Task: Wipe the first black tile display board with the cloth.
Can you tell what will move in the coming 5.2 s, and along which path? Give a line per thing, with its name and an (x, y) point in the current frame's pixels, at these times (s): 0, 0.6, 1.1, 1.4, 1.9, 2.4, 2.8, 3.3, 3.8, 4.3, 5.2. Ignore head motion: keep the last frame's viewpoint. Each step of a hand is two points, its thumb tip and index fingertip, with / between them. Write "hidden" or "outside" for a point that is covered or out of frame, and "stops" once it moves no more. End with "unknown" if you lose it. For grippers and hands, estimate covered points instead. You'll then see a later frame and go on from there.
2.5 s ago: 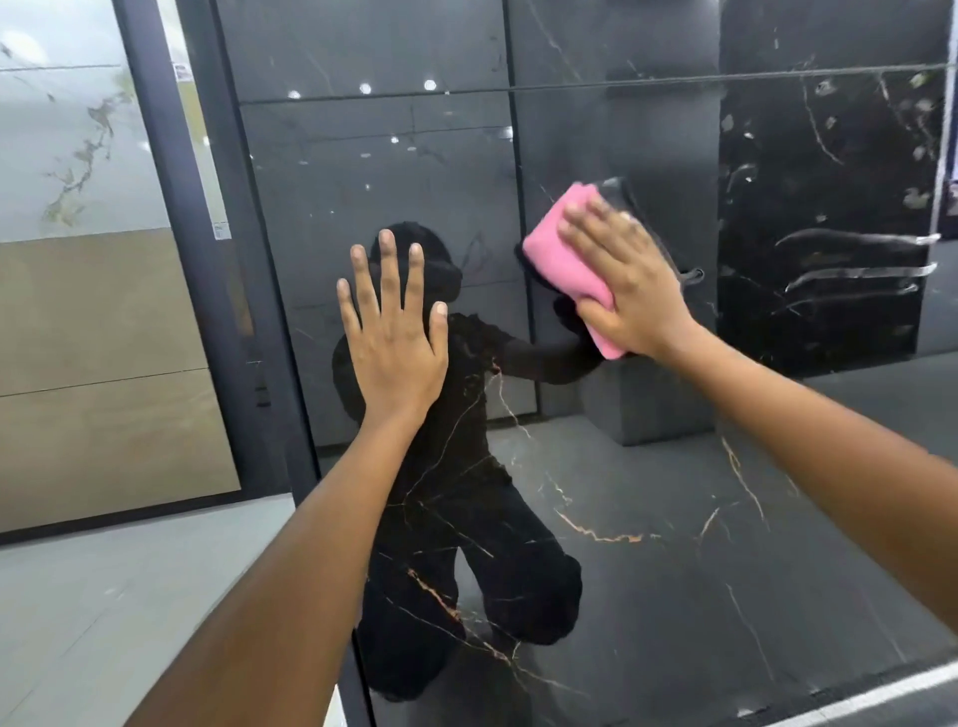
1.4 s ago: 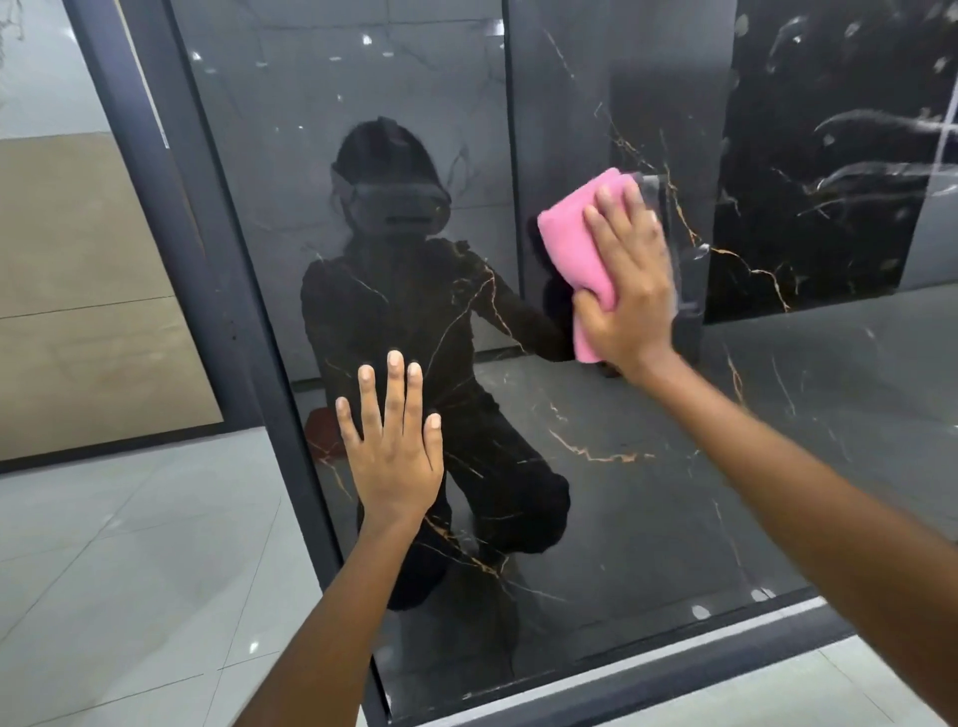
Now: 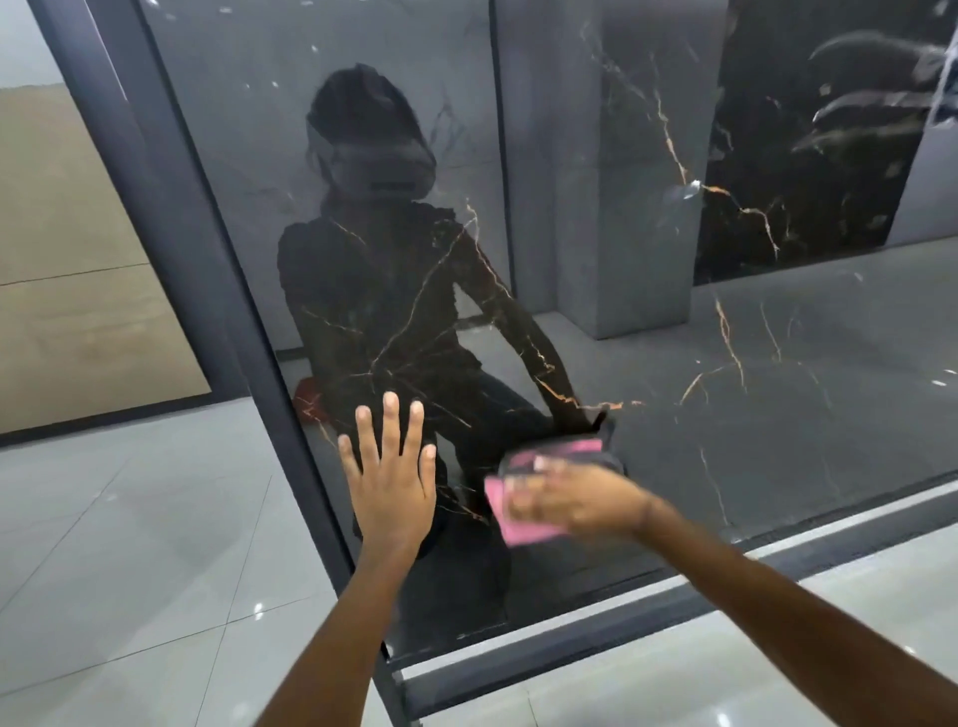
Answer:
pink and grey cleaning cloth: (542, 492) (557, 538) (579, 523) (666, 528) (644, 560) (575, 560) (514, 516) (519, 441) (477, 417) (503, 389) (740, 96)
left hand: (422, 437)/(405, 393) (429, 464)/(409, 426) (448, 517)/(429, 485) (450, 512)/(431, 482) (456, 516)/(438, 485) (455, 515)/(438, 483) (450, 485)/(436, 453) (389, 331)/(361, 277) (396, 331)/(366, 278) (441, 243)/(407, 201) (493, 169)/(457, 92)
right hand: (554, 471)/(504, 457) (556, 548)/(534, 512) (559, 513)/(616, 498) (638, 521)/(681, 534) (644, 550)/(678, 558) (572, 541)/(611, 532) (515, 538)/(508, 493) (531, 461)/(481, 445) (507, 453)/(457, 427) (512, 418)/(468, 377) (675, 171)/(708, 68)

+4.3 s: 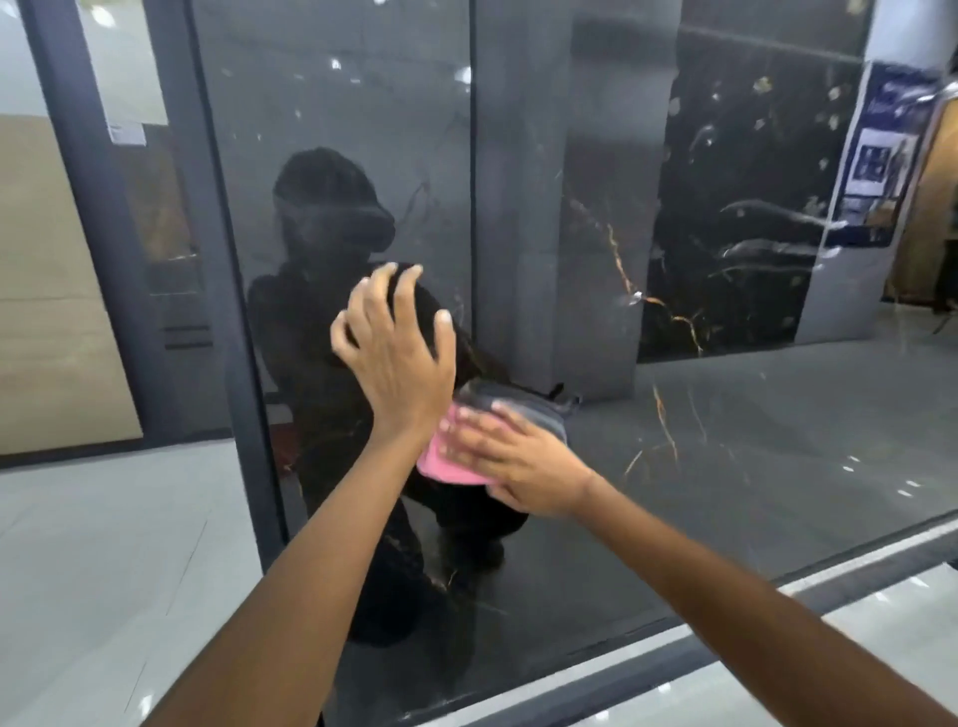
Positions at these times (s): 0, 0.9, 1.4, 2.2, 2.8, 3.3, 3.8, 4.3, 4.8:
pink and grey cleaning cloth: (476, 442) (678, 221) (607, 216) (759, 68) (738, 53) (774, 47) (738, 111) (652, 284) (652, 335)
left hand: (436, 311)/(410, 273) (484, 253)/(461, 192) (477, 250)/(454, 195) (484, 150)/(452, 78) (478, 147)/(449, 79) (566, 227)/(549, 168) (569, 229)/(552, 172) (539, 376)/(533, 325) (535, 385)/(531, 339)
right hand: (482, 469)/(446, 429) (629, 270)/(654, 199) (600, 261)/(600, 185) (735, 69)/(778, 5) (706, 66)/outside (746, 82)/outside (728, 126)/(745, 50) (667, 289)/(646, 244) (655, 355)/(630, 320)

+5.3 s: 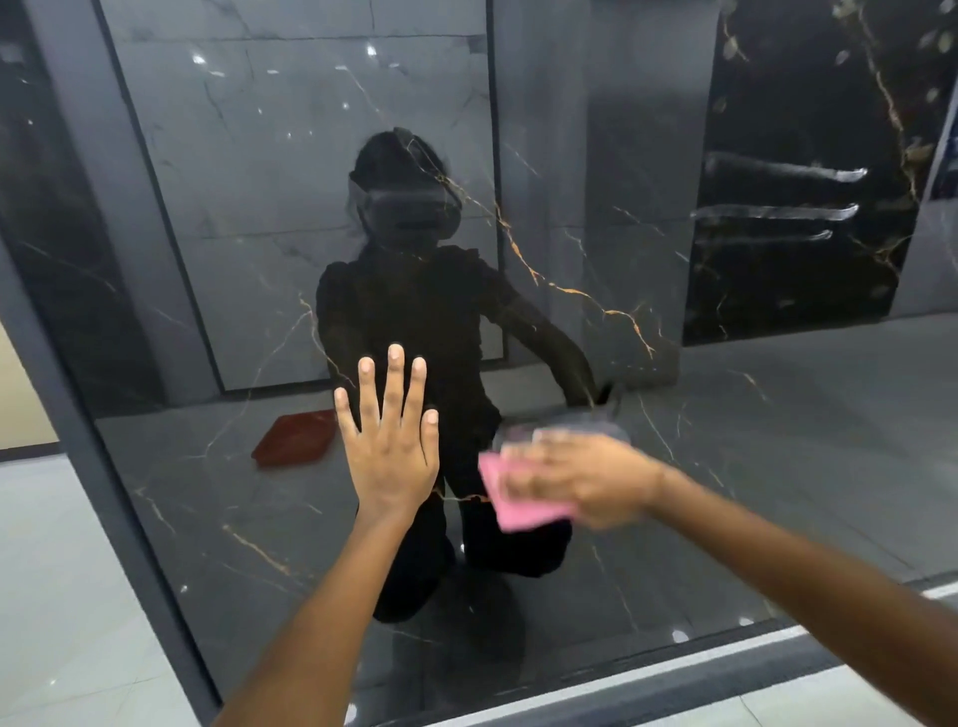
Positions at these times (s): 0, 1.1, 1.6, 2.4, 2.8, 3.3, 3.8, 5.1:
pink and grey cleaning cloth: (536, 483) (529, 592) (516, 648) (637, 626) (641, 627) (635, 546) (626, 472) (541, 344)
left hand: (425, 405)/(408, 354) (436, 537)/(417, 495) (444, 623)/(429, 584) (466, 633)/(449, 585) (472, 568)/(462, 534) (472, 571)/(463, 539) (475, 437)/(464, 387) (460, 344)/(446, 300)
right hand: (559, 458)/(505, 439) (531, 614)/(512, 571) (528, 639)/(489, 619) (611, 610)/(663, 624) (641, 614)/(690, 624) (615, 546)/(655, 506) (633, 459)/(654, 413) (543, 385)/(506, 325)

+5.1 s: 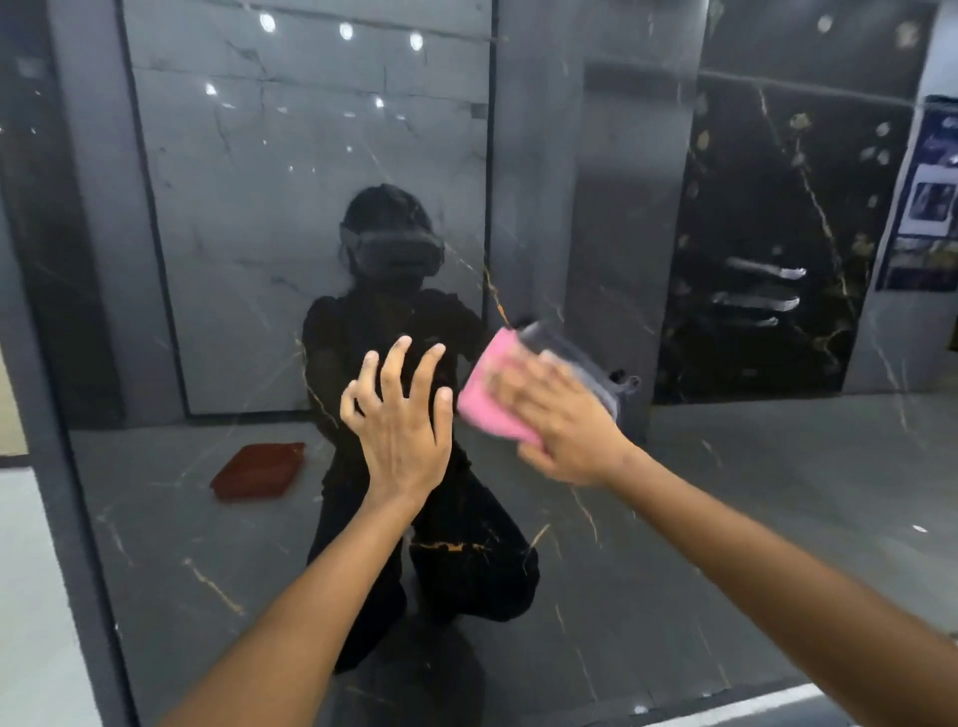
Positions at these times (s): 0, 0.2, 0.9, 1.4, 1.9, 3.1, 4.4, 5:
pink and grey cleaning cloth: (518, 390) (608, 258) (666, 120) (605, 85) (679, 134) (710, 302) (624, 445) (664, 458)
left hand: (441, 383)/(432, 341) (432, 217)/(418, 147) (440, 198)/(419, 125) (443, 197)/(420, 124) (442, 196)/(420, 123) (565, 243)/(530, 182) (565, 376)/(544, 323) (549, 504)/(537, 463)
right hand: (517, 429)/(486, 370) (608, 276)/(603, 205) (622, 138)/(643, 94) (588, 78)/outside (626, 147)/(676, 74) (685, 346)/(694, 278) (641, 446)/(596, 436) (660, 481)/(649, 440)

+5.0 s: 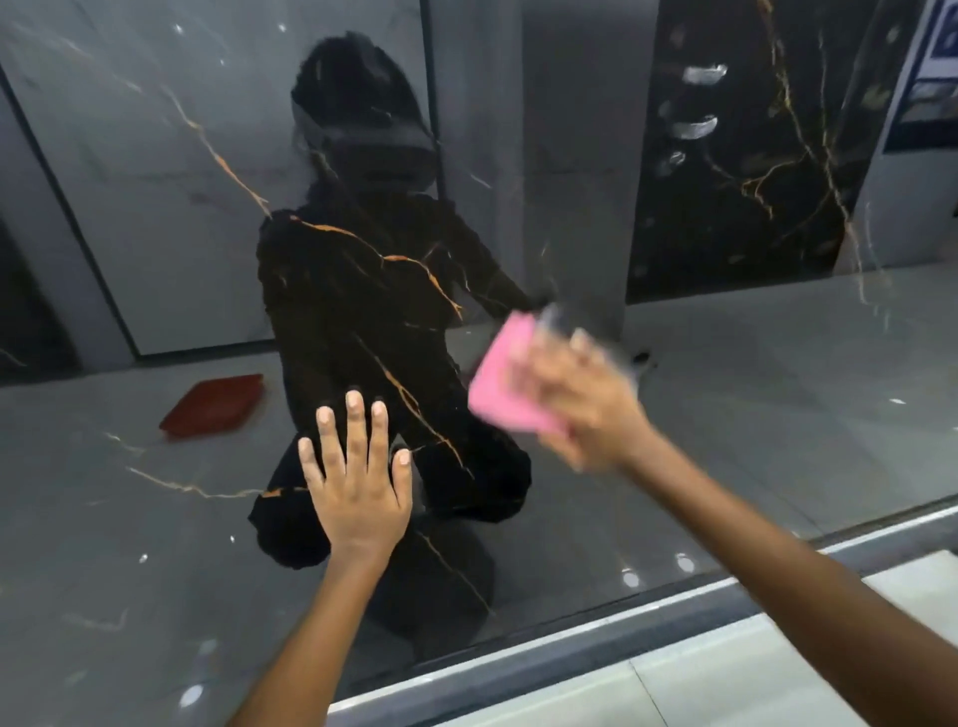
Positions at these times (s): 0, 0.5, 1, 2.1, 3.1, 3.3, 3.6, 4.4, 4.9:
pink and grey cleaning cloth: (530, 378) (527, 535) (534, 569) (531, 586) (517, 601) (647, 520) (559, 523) (685, 252) (671, 188)
left hand: (393, 446)/(363, 399) (388, 451)/(360, 405) (424, 523)/(394, 480) (441, 552)/(406, 521) (444, 555)/(425, 523) (447, 557)/(431, 526) (479, 543)/(468, 502) (473, 316)/(434, 253) (470, 273)/(448, 207)
right hand: (530, 406)/(506, 357) (539, 507)/(495, 493) (554, 586)/(501, 561) (539, 589)/(544, 554) (515, 581)/(562, 548) (629, 505)/(677, 500) (548, 547)/(540, 501) (650, 265)/(714, 186) (622, 263)/(633, 174)

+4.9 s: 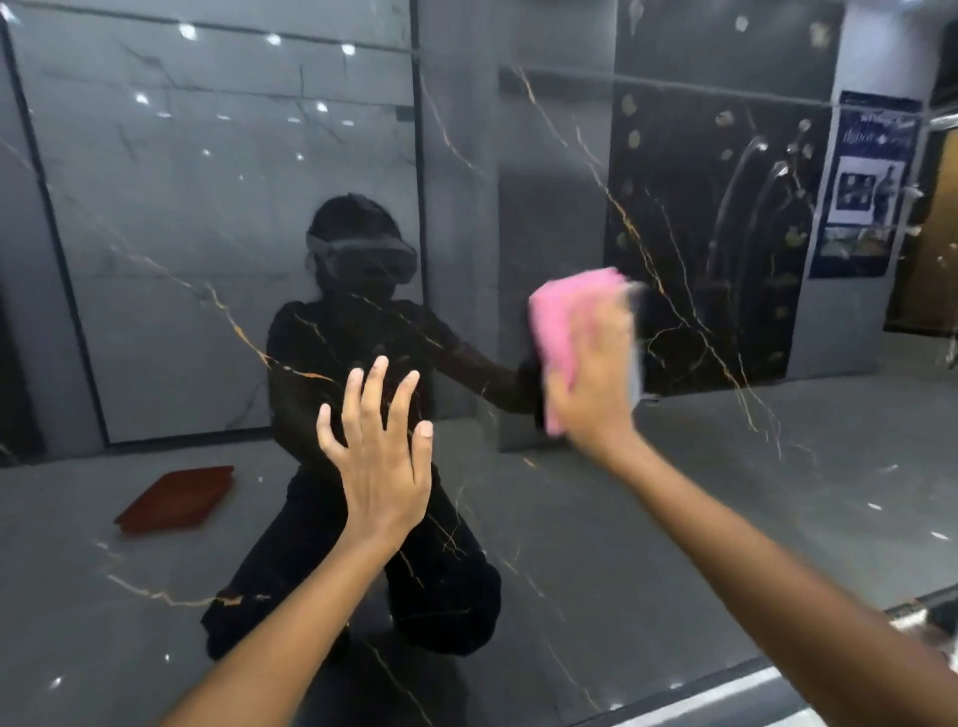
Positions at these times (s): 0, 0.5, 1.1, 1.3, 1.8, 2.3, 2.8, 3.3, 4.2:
pink and grey cleaning cloth: (581, 342) (528, 304) (499, 350) (659, 182) (636, 137) (642, 129) (741, 218) (673, 123) (734, 221)
left hand: (423, 403)/(407, 353) (400, 308)/(383, 244) (381, 276)/(355, 208) (380, 278)/(330, 209) (381, 278)/(333, 211) (373, 273)/(331, 213) (512, 270)/(474, 215) (501, 275)/(470, 221) (500, 277)/(472, 221)
right hand: (548, 394)/(552, 330) (524, 351)/(514, 275) (517, 393)/(461, 338) (650, 178)/(692, 139) (625, 139)/(669, 86) (617, 126)/(671, 74) (696, 232)/(733, 174) (640, 144)/(669, 62) (697, 259)/(719, 187)

